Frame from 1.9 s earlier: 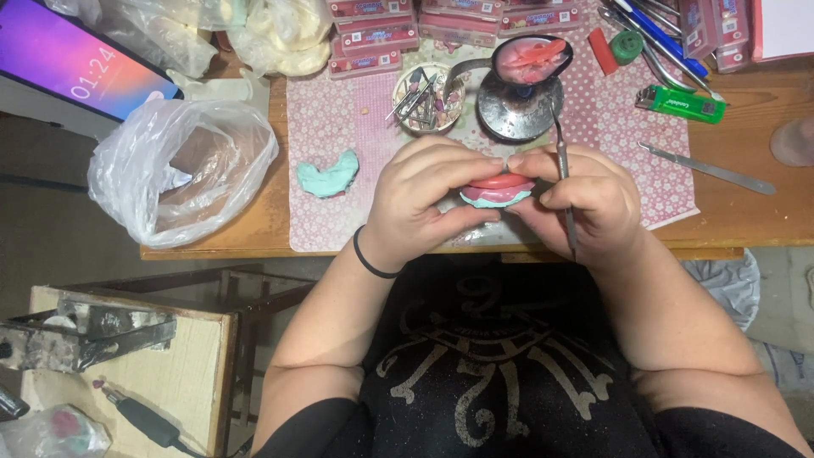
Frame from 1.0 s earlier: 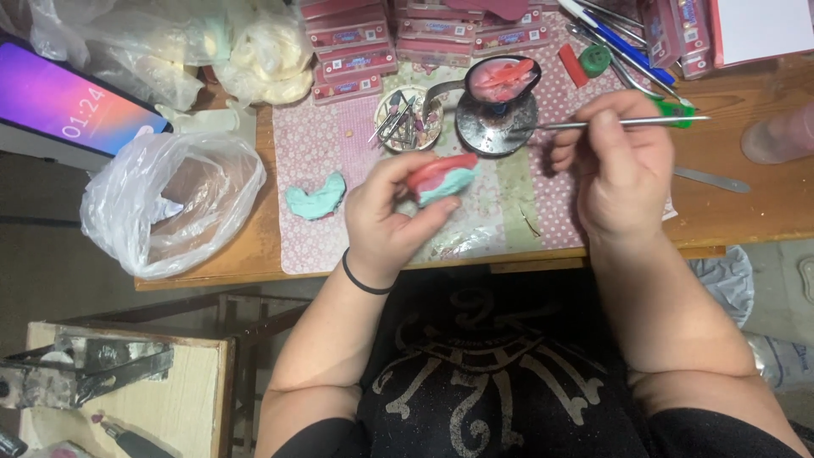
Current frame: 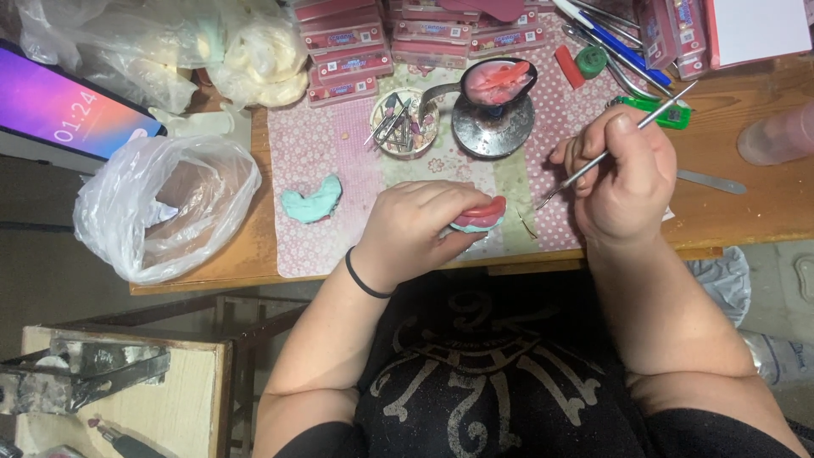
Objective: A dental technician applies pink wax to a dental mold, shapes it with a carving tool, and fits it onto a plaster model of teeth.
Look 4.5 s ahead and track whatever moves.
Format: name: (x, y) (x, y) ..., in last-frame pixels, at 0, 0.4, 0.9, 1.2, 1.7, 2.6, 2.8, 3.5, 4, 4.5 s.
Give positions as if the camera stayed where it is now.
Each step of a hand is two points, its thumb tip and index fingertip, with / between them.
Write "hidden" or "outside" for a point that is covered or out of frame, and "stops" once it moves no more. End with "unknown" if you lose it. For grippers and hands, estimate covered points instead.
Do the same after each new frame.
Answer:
teal dental model with pink wax rim: (478, 216) (482, 225) (480, 223) (479, 220) (483, 217) (490, 218) (491, 220) (473, 203) (463, 197) (469, 197)
metal wax carving tool: (609, 150) (619, 149) (688, 130) (607, 160) (576, 186) outside (799, 234) (794, 267) (599, 101) (591, 105)
left hand: (486, 226)/(486, 203) (482, 231)/(492, 212) (485, 229)/(491, 210) (487, 232)/(492, 207) (492, 233)/(496, 205) (499, 235)/(491, 205) (503, 238)/(492, 207) (480, 224)/(473, 186) (461, 211)/(469, 181) (455, 217)/(474, 184)
right hand: (619, 115)/(591, 149) (631, 116)/(600, 148) (686, 113)/(671, 104) (566, 143)/(573, 129) (529, 235)/(566, 203) (792, 235)/outside (746, 233)/(790, 231) (779, 241)/(757, 194) (582, 83)/(577, 90) (576, 91)/(571, 96)

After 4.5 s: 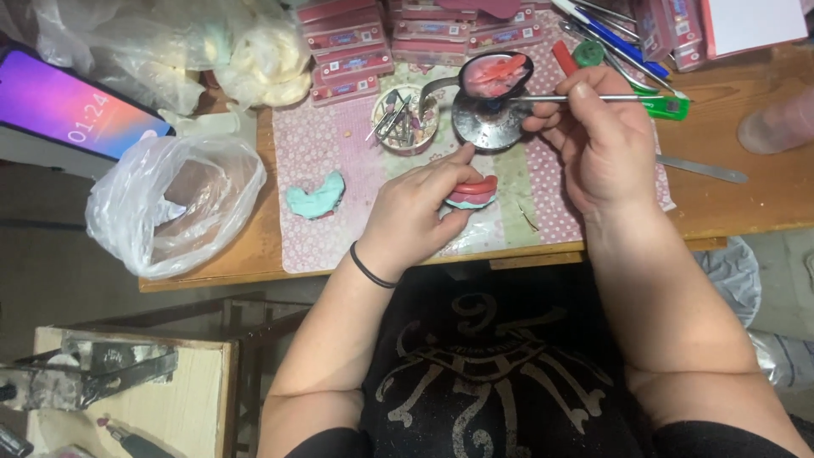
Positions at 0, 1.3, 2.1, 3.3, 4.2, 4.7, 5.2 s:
metal wax carving tool: (588, 98) (583, 98) (587, 98) (585, 99) (588, 100) (584, 103) (604, 95)
left hand: (457, 212)/(475, 179) (475, 199)/(471, 167) (471, 200)/(458, 164) (476, 206)/(475, 172) (477, 202)/(475, 175) (469, 205)/(472, 172) (470, 206)/(475, 178)
right hand: (573, 85)/(568, 90) (590, 76)/(562, 87) (596, 79)/(563, 89) (586, 83)/(565, 87) (584, 88)/(566, 90) (579, 89)/(562, 90) (613, 85)/(599, 82)

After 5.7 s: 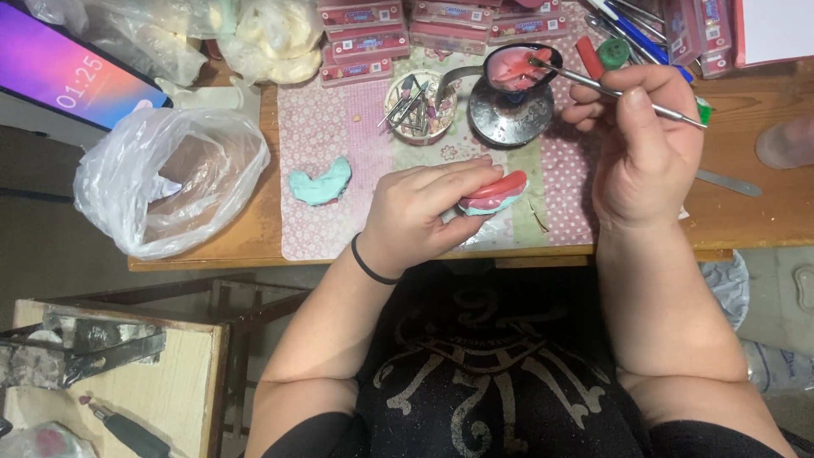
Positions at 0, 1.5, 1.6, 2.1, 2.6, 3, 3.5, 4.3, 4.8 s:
teal dental model with pink wax rim: (492, 195) (492, 196) (492, 196) (492, 197) (492, 196) (487, 187) (483, 186) stops
metal wax carving tool: (618, 95) (617, 98) (621, 99) (628, 100) (619, 101) (637, 115) (594, 174) (626, 93) (633, 131)
left hand: (486, 204)/(496, 174) (488, 209)/(496, 175) (487, 208)/(497, 175) (486, 207)/(495, 175) (486, 207)/(496, 175) (484, 198)/(491, 169) (483, 200)/(486, 165) (474, 195)/(483, 159) (470, 194)/(484, 161)
right hand: (626, 86)/(613, 81) (635, 87)/(613, 85) (639, 87)/(615, 86) (645, 84)/(626, 85) (626, 88)/(611, 88) (647, 101)/(626, 105) (596, 173)/(586, 169) (642, 77)/(625, 80) (645, 115)/(621, 124)

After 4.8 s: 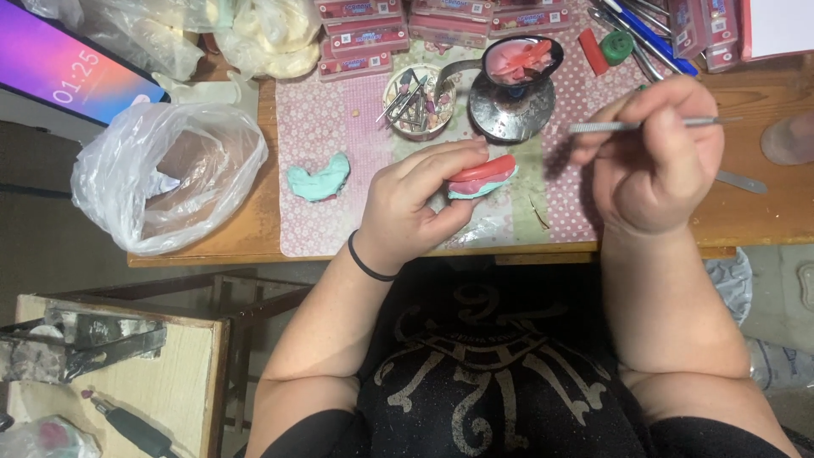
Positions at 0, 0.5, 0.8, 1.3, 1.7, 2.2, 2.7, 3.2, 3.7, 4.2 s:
metal wax carving tool: (636, 125) (612, 164) (624, 160) (632, 89) (633, 136) (608, 152) (573, 176) (645, 88) (623, 83) (580, 163)
right hand: (649, 108)/(624, 117) (619, 157)/(602, 158) (632, 151)/(617, 154) (648, 71)/(629, 74) (652, 117)/(625, 126) (632, 137)/(611, 141) (575, 179)/(554, 173) (665, 83)/(641, 80) (642, 65)/(622, 71) (594, 157)/(573, 157)

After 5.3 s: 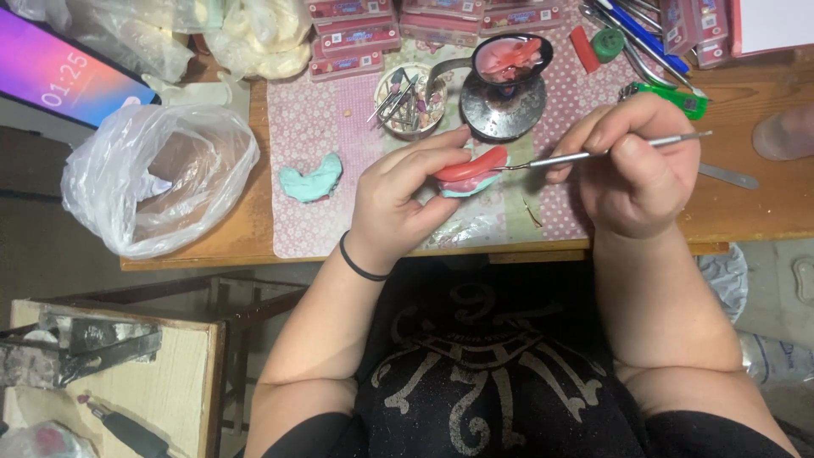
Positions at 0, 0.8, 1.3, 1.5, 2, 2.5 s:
metal wax carving tool: (600, 151) (623, 80) (616, 130) (578, 159) (586, 158) (638, 77)
right hand: (615, 139)/(597, 146) (649, 62)/(616, 68) (645, 108)/(606, 123) (598, 149)/(576, 151) (608, 148)/(588, 152) (668, 58)/(638, 66)

